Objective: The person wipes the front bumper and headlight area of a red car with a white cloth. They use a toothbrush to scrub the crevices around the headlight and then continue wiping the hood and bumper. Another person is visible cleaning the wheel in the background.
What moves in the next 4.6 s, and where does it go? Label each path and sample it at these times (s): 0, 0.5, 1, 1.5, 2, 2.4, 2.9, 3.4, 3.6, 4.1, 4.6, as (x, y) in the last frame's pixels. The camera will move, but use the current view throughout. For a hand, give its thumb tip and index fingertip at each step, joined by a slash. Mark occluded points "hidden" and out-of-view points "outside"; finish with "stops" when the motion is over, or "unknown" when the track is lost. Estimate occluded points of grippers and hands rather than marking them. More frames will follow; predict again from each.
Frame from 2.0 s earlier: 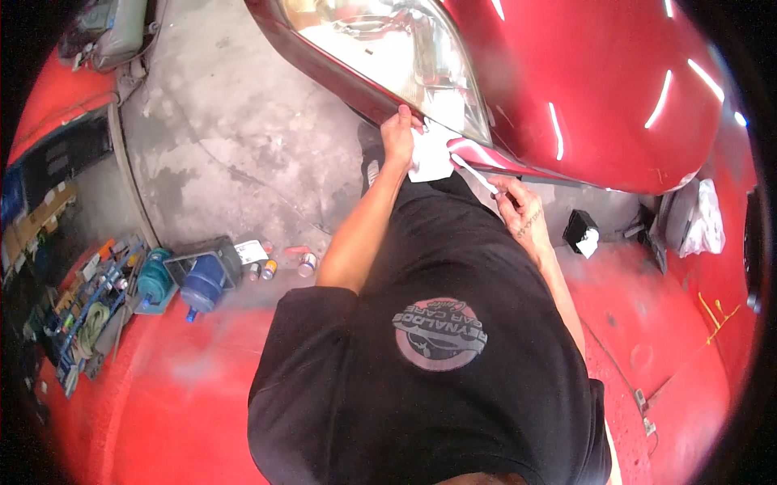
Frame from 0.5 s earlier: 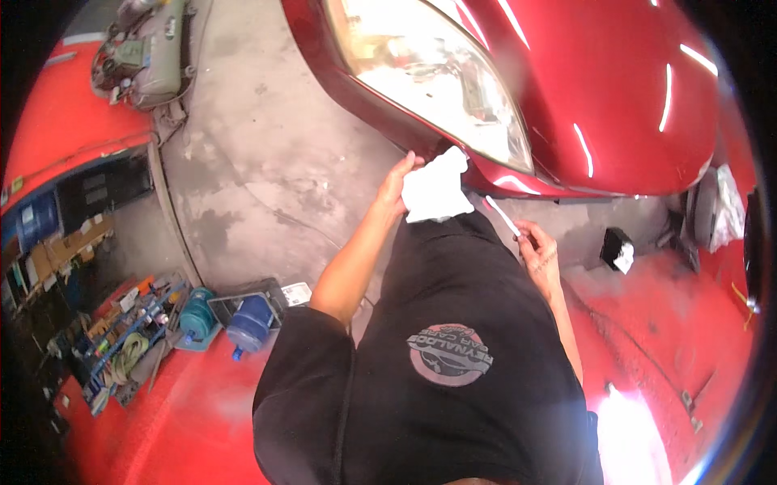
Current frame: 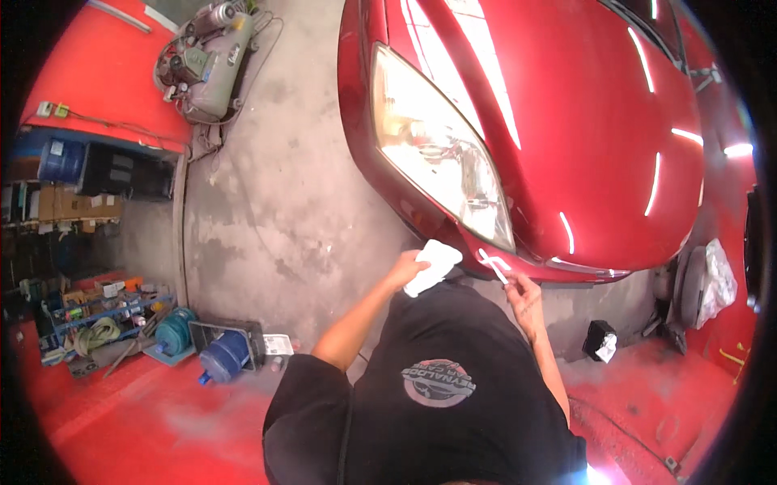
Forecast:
white cloth: (432, 266) (423, 194) (448, 102) (386, 32) (468, 90) (366, 38) (373, 196) (430, 214) (460, 278) (426, 241) (449, 270)
white toothbrush: (494, 268) (507, 276) (516, 281) (492, 288) (484, 272) (482, 286) (494, 281) (495, 292) (500, 284) (488, 307) (487, 330)
left hand: (428, 267)/(432, 262) (417, 213)/(415, 198) (456, 136)/(445, 110) (395, 55)/(387, 41) (460, 123)/(461, 95) (382, 56)/(372, 46) (365, 172)/(368, 167) (435, 209)/(431, 203) (465, 262)/(466, 264) (428, 214)/(428, 215) (463, 257)/(460, 257)
right hand: (509, 286)/(505, 276) (519, 296)/(516, 287) (524, 300)/(521, 292) (500, 307)/(498, 300) (495, 292)/(493, 284) (491, 306)/(490, 299) (501, 303)/(500, 294) (503, 312)/(502, 304) (507, 307)/(506, 298) (492, 329)/(492, 321) (483, 352)/(486, 343)

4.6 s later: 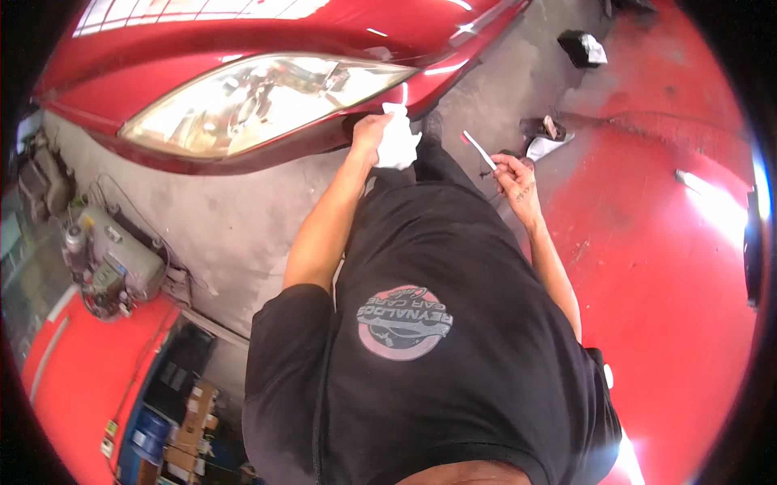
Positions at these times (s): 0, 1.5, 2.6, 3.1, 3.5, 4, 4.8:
white cloth: (397, 139) (406, 82) (500, 0) outside (457, 44) outside (494, 66)
white toothbrush: (481, 152) (512, 224) (556, 158) (559, 171) (557, 171) (561, 168) (575, 153)
left hand: (393, 119)/(392, 120) (400, 125)/(395, 89) (497, 34)/(493, 4) (502, 14)/outside (450, 65)/(447, 40) (510, 4)/outside (487, 70)/(492, 63)
right hand: (498, 172)/(493, 161) (516, 237)/(513, 230) (564, 173)/(558, 170) (569, 184)/(562, 182) (565, 183)/(559, 180) (571, 181)/(564, 179) (587, 166)/(579, 165)

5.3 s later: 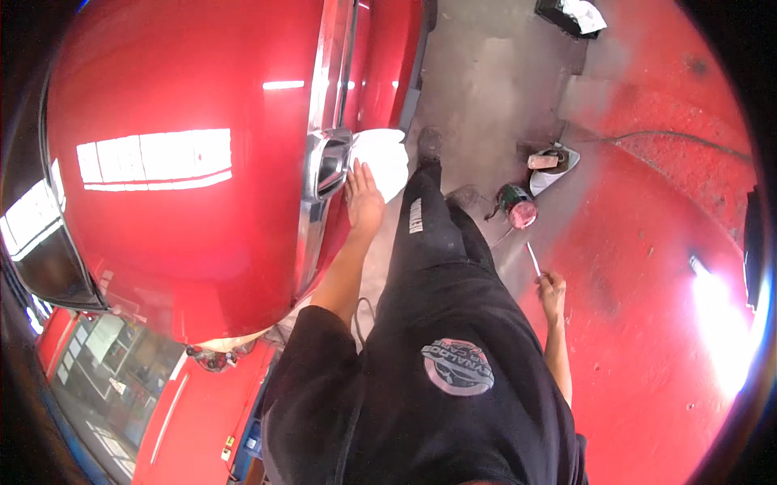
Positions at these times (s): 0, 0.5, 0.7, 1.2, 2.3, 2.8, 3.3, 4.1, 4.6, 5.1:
white cloth: (381, 161) (417, 102) (431, 185) (391, 141) (414, 134) (446, 160) (434, 174) (424, 172) (425, 166) (401, 102)
white toothbrush: (534, 259) (531, 249) (538, 246) (531, 245) (546, 228) (533, 237) (527, 237) (519, 233) stops
left hand: (371, 186)/(361, 162) (410, 131)/(414, 120) (422, 192)/(429, 184) (381, 162)/(374, 134) (403, 136)/(375, 95) (434, 159)/(437, 147) (433, 178)/(427, 163) (415, 167)/(425, 157) (414, 162)/(422, 155) (399, 128)/(393, 111)
right hand: (544, 276)/(539, 268) (540, 272)/(536, 265) (547, 267)/(543, 259) (538, 266)/(535, 255) (553, 249)/(549, 238) (540, 257)/(538, 245) (533, 256)/(531, 245) (526, 250)/(524, 242) stops

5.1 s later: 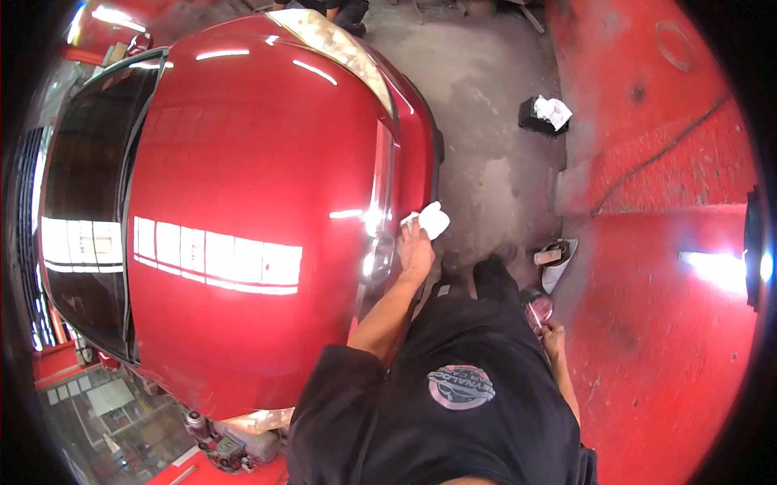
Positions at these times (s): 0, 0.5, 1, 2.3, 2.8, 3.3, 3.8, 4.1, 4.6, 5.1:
white cloth: (429, 222) (420, 229) (426, 231) (425, 177) (416, 266) (441, 256) (438, 264) (439, 285) (527, 239) (552, 274)
white toothbrush: (535, 318) (540, 315) (549, 311) (573, 298) (561, 276) (552, 304) (547, 311) (544, 321) (537, 279) hidden
left hand: (428, 243)/(423, 230) (423, 255)/(414, 238) (424, 256)/(415, 238) (431, 203)/(413, 185) (408, 291)/(404, 277) (427, 260)/(413, 227) (427, 266)/(426, 257) (431, 292)/(433, 285) (511, 259)/(515, 231) (541, 412)/(581, 421)
right hand: (545, 330)/(542, 323) (549, 328)/(546, 322) (558, 323)/(553, 318) (585, 307)/(580, 305) (572, 288)/(569, 291) (561, 318)/(558, 311) (556, 326)/(553, 318) (553, 332)/(549, 324) (539, 263)/(531, 258) (555, 294)/(552, 288)

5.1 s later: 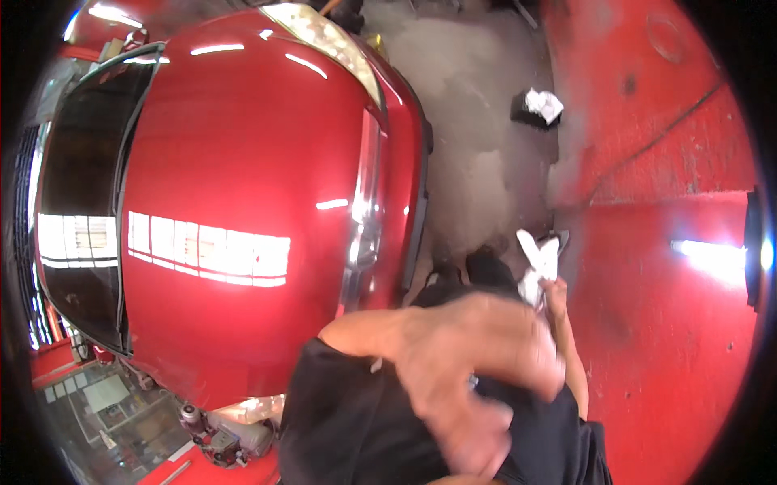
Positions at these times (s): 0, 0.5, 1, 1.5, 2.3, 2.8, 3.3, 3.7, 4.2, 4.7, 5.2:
white cloth: (539, 263) (549, 285) (553, 303) (555, 298) (530, 249) (484, 248) (409, 254) (388, 289) (399, 244) (405, 144) (416, 157)
white toothbrush: hidden hidden hidden hidden hidden (519, 267) (541, 294) (539, 287) (546, 290) (566, 287) (557, 296)
left hand: (518, 390)/(556, 394) (548, 280)/(563, 245) (413, 223)/(388, 204) (413, 185)/(394, 169) (509, 261)/(502, 225) (484, 257)/(478, 241) (409, 278)/(407, 256) (387, 310)/(382, 291) (399, 269)/(389, 245) (417, 166)/(400, 143) (423, 181)/(405, 160)
right hand: (543, 283)/(539, 277) (550, 303)/(550, 304) (556, 318)/(553, 316) (559, 317)/(555, 314) (538, 265)/(534, 261) (524, 281)/(522, 277) (545, 308)/(543, 301) (546, 303)/(543, 297) (552, 306)/(549, 299) (571, 303)/(567, 299) (564, 309)/(560, 306)

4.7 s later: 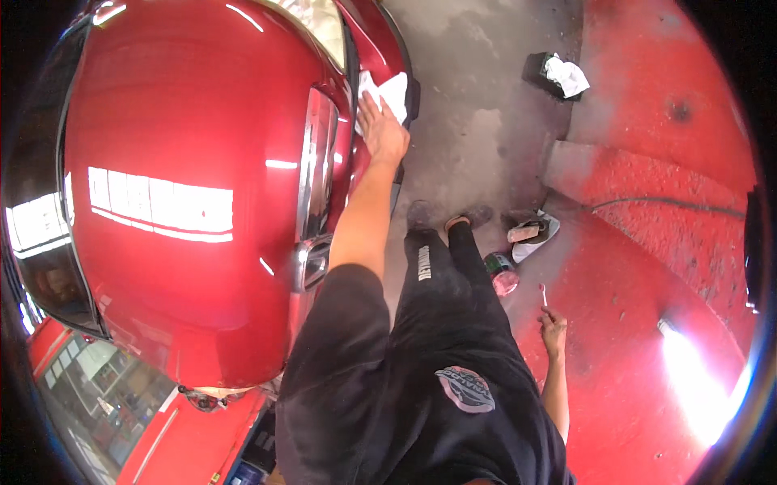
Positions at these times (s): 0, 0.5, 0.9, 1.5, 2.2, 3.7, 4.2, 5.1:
white cloth: (385, 97) (396, 117) (369, 250) (331, 314) (326, 301) (327, 306) (325, 310) (334, 303)
white toothbrush: (544, 297) (532, 304) (519, 279) (518, 294) (530, 329) (527, 326) (524, 324) (518, 323)
left hand: (396, 127)/(377, 96) (402, 147)/(382, 120) (362, 275)/(356, 253) (338, 332)/(324, 316) (338, 322)/(320, 307) (334, 325)/(321, 308) (333, 330)/(321, 312) (340, 320)/(330, 303)
right hand: (544, 318)/(541, 308) (535, 321)/(533, 313) (526, 302)/(523, 290) (523, 317)/(522, 303) (533, 346)/(532, 333) (531, 342)/(529, 330) (528, 338)/(526, 329) (524, 338)/(521, 326)

